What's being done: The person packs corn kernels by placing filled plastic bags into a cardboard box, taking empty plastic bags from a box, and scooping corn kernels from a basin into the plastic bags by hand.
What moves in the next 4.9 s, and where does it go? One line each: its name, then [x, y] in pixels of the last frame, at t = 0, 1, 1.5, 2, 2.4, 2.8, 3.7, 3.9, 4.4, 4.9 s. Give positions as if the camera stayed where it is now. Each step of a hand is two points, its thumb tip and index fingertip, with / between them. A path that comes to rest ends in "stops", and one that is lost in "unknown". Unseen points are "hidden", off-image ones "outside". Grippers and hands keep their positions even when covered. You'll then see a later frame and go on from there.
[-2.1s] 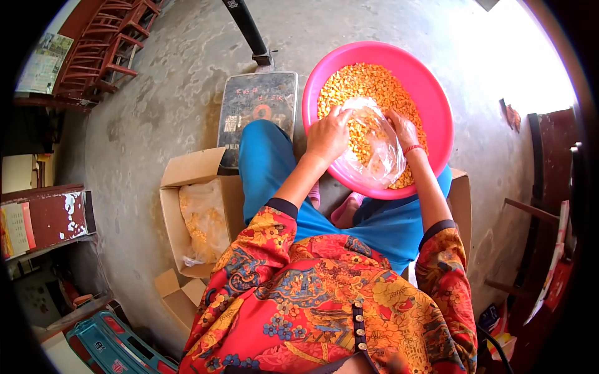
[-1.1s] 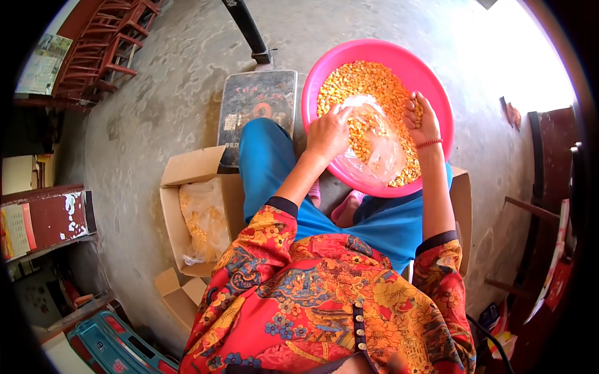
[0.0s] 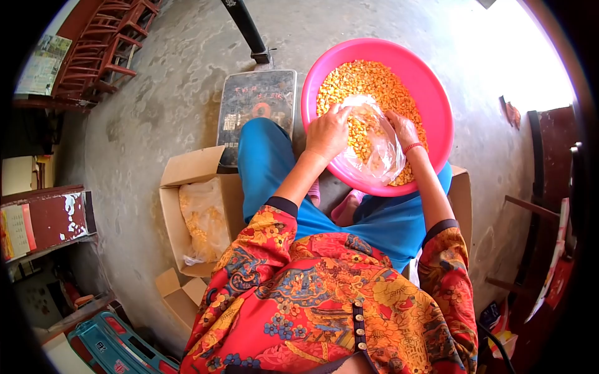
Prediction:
clear plastic bag of corn kernels: [372, 140] [372, 140] [365, 134] [369, 117] [366, 125] [365, 130] [372, 130] [372, 131] [366, 139] [373, 130]
left hand: [344, 123]/[350, 110] [344, 122]/[349, 110] [340, 115]/[343, 99] [335, 117]/[333, 84] [341, 114]/[339, 94] [342, 122]/[341, 103] stops
right hand: [383, 122]/[386, 118] [398, 86]/[390, 92] [387, 141]/[390, 123] [403, 99]/[400, 86] [372, 159]/[365, 147] [379, 130]/[374, 116] [410, 107]/[405, 110] [415, 102]/[410, 104] [363, 119]/[358, 123] [402, 111]/[402, 99]

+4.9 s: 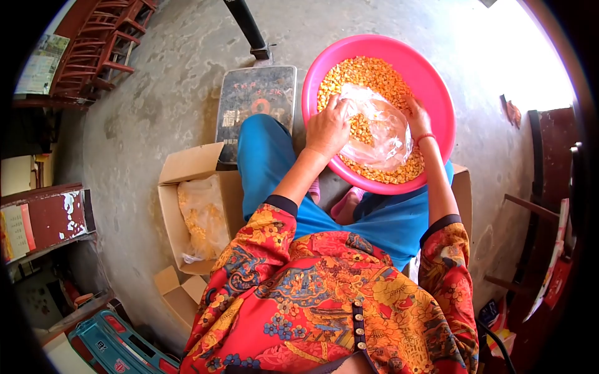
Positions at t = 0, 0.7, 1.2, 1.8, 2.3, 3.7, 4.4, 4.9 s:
right hand: [404, 109]/[403, 96] [419, 102]/[412, 103] [372, 113]/[368, 116] [399, 109]/[400, 108] [418, 97]/[416, 87] [386, 94]/[382, 108] [396, 109]/[388, 109] [419, 103]/[415, 106]

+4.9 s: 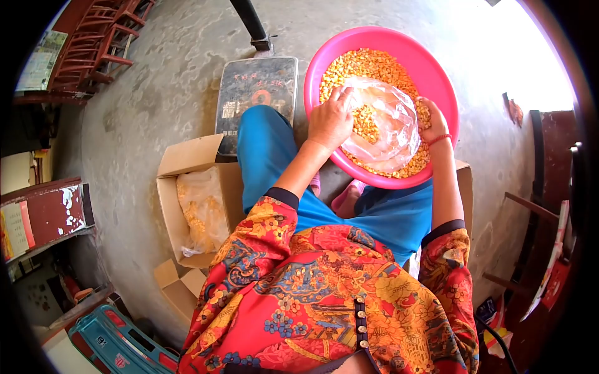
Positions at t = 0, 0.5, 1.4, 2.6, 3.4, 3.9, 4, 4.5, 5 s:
clear plastic bag of corn kernels: [378, 126] [376, 128] [377, 127] [372, 132] [375, 127] [376, 130] [374, 129] [372, 137] [375, 131]
right hand: [423, 97]/[419, 100] [393, 85]/[386, 91] [394, 104]/[388, 102] [386, 81]/[376, 82] [382, 115]/[381, 109] [416, 103]/[408, 104] [430, 97]/[422, 96] [377, 95]/[369, 98] [396, 100]/[394, 92]

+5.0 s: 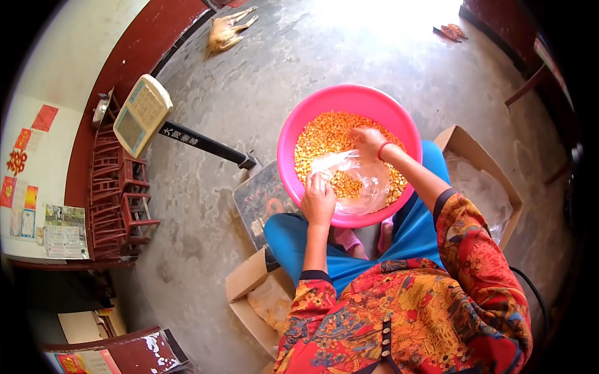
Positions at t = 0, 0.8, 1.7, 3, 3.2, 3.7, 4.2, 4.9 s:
right hand: [354, 142]/[349, 137] [350, 121]/[348, 128] [347, 147]/[343, 149] [341, 120]/[338, 128] [327, 165]/[328, 173] [360, 125]/[357, 124] [360, 161]/[353, 155] [335, 127]/[334, 136]

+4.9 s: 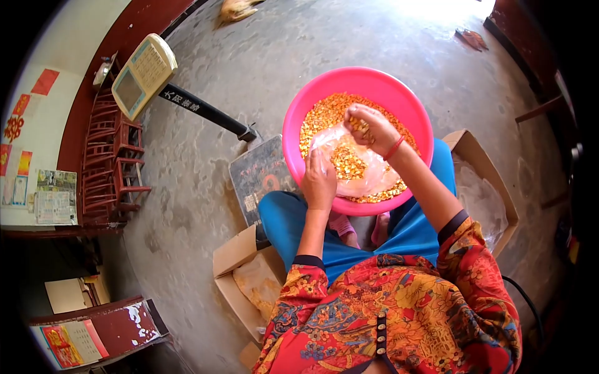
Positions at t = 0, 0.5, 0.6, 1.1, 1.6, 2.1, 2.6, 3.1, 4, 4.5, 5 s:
clear plastic bag of corn kernels: [352, 164] [354, 158] [354, 158] [355, 160] [357, 163] [354, 158] [340, 139] [354, 169] [210, 158] [249, 186] [248, 187]
left hand: [327, 161]/[316, 147] [328, 161]/[316, 148] [326, 159]/[318, 148] [327, 161]/[316, 147] [327, 162]/[318, 149] [324, 160]/[319, 151] [294, 138]/[296, 124] [352, 142]/[335, 110] [151, 140]/[148, 129] [230, 187]/[230, 182] [224, 182]/[221, 177]
right hand: [352, 109]/[349, 117] [371, 109]/[370, 111] [379, 120]/[379, 118] [366, 145]/[364, 142] [352, 109]/[346, 117] [384, 155]/[385, 128] [384, 76]/[368, 71] [338, 146]/[324, 128] [398, 151]/[394, 152] [395, 156]/[393, 157] [396, 157]/[393, 158]

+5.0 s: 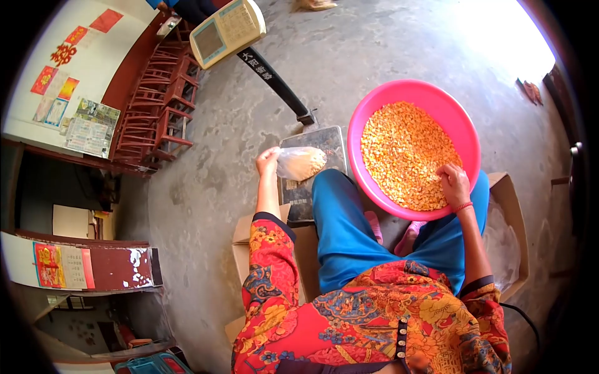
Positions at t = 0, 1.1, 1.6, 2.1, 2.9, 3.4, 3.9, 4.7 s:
clear plastic bag of corn kernels: [300, 163] [303, 161] [303, 161] [303, 161] [303, 161] [303, 161] [303, 161] [281, 140]
left hand: [277, 153]/[276, 147] [383, 157]/[386, 145] [387, 162]/[387, 155] [387, 164]/[387, 157] [386, 160]/[387, 155] [387, 160]/[388, 155] [303, 140]/[284, 127] [240, 103]/[248, 103]

